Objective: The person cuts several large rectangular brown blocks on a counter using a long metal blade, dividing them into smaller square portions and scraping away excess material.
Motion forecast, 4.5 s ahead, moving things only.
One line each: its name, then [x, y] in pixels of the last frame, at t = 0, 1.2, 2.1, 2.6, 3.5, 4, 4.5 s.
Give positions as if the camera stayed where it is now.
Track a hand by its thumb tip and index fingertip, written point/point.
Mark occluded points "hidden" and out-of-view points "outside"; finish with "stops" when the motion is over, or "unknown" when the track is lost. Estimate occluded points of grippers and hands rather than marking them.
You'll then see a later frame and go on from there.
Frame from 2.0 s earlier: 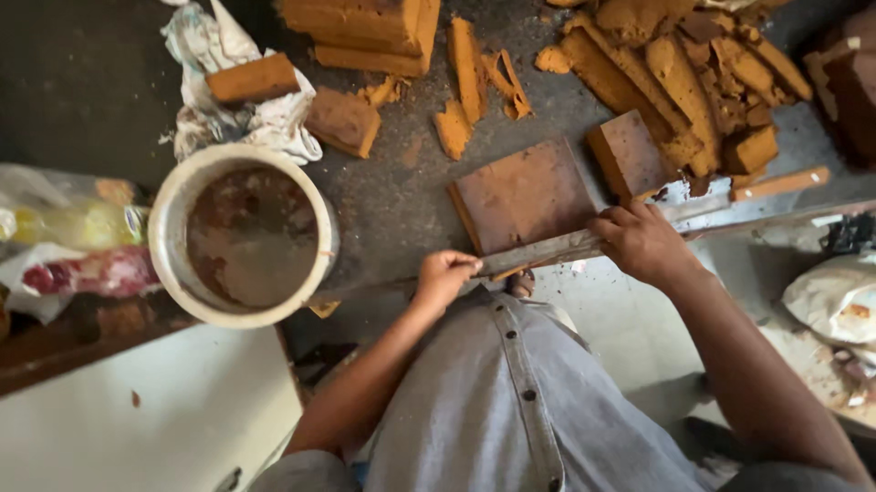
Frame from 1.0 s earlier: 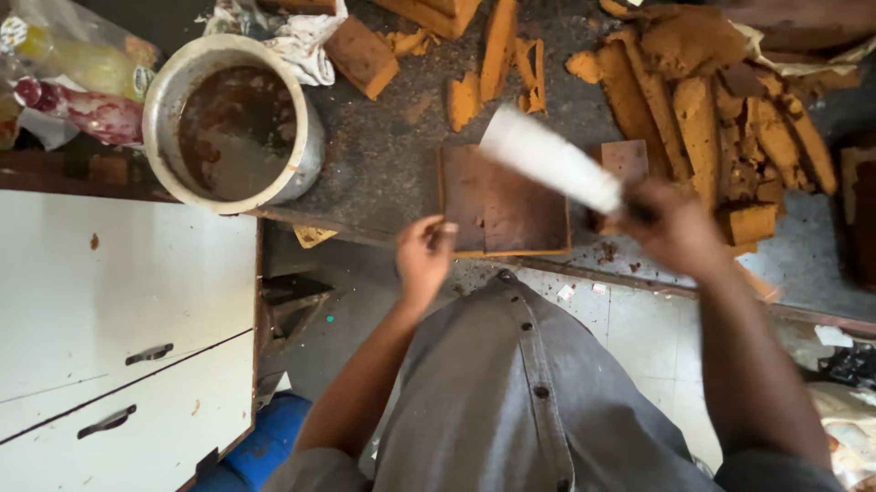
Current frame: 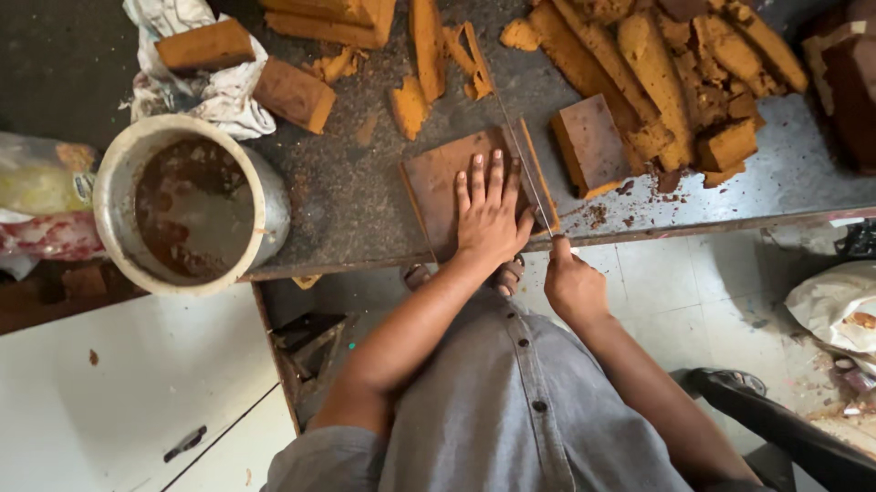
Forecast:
long knife with wooden handle: [527, 178] [550, 236] [541, 111] [507, 204] [514, 235] [527, 226] [483, 184]
flat square brown cake slab: [476, 189] [476, 189] [454, 180] [454, 185] [448, 185] stops
thick rectangular orange cake strip: [538, 175] [538, 175] [518, 115] [525, 113] stops
thin curled cake strip: hidden hidden hidden hidden [511, 184] [526, 200] [522, 178]
left hand: [532, 210]/[514, 160] [534, 206]/[518, 157] [448, 213]/[408, 170] [495, 198]/[483, 151] [493, 196]/[482, 147] [487, 198]/[472, 149] [411, 152]/[405, 140]
right hand: [556, 260]/[559, 246] [571, 311]/[578, 301] [543, 206]/[553, 165] [513, 277]/[525, 244] [524, 287]/[527, 264] [534, 282]/[538, 269] [480, 230]/[482, 221]

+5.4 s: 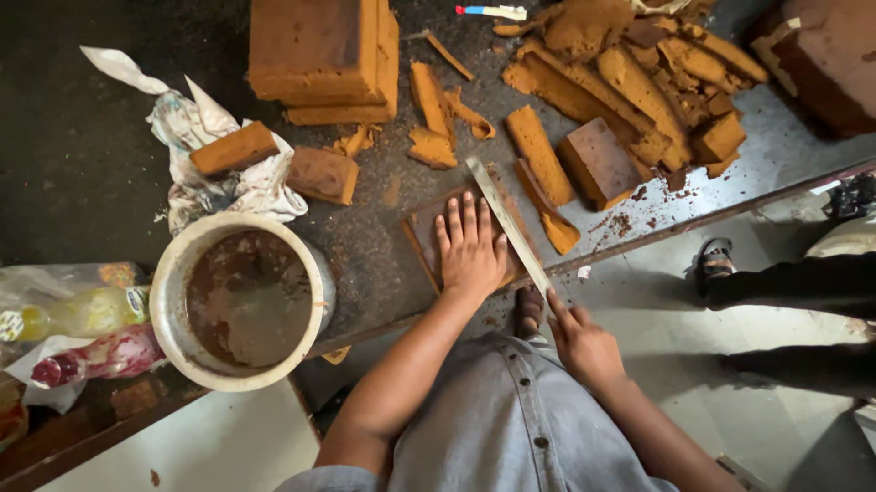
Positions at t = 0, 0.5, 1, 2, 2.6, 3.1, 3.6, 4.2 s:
long knife with wooden handle: [527, 260] [539, 267] [548, 256] [539, 277] [543, 209] [518, 147] [530, 236] [529, 259]
thin ragged cake strip: hidden hidden hidden [517, 211] [514, 192] [520, 181] stops
left hand: [504, 237]/[483, 199] [504, 235]/[488, 199] [506, 236]/[489, 198] [507, 233]/[490, 196] [510, 304]/[506, 300] [449, 279]/[451, 294] [465, 259]/[434, 226] [501, 239]/[474, 203]
right hand: [552, 327]/[553, 293] [561, 328]/[559, 293] [561, 308]/[561, 275] [561, 326]/[557, 293] [560, 245]/[555, 216] [533, 194]/[536, 186] [541, 279]/[541, 245] [552, 309]/[551, 276]

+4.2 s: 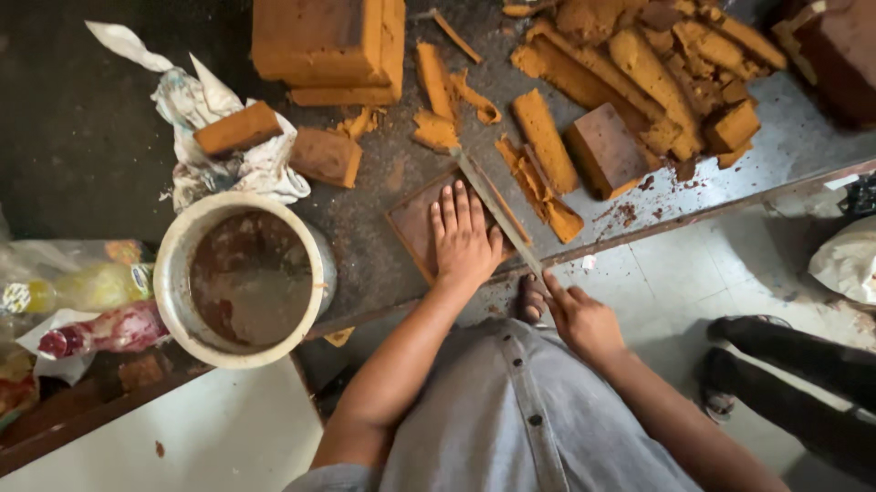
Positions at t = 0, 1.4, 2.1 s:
thin flat cake strip: [501, 202] [509, 180] [506, 177]
left hand: [497, 229]/[470, 191] [494, 210]/[465, 174] [495, 205]/[469, 171]
right hand: [545, 300]/[546, 267] [546, 285]/[540, 256] [541, 263]/[535, 242]

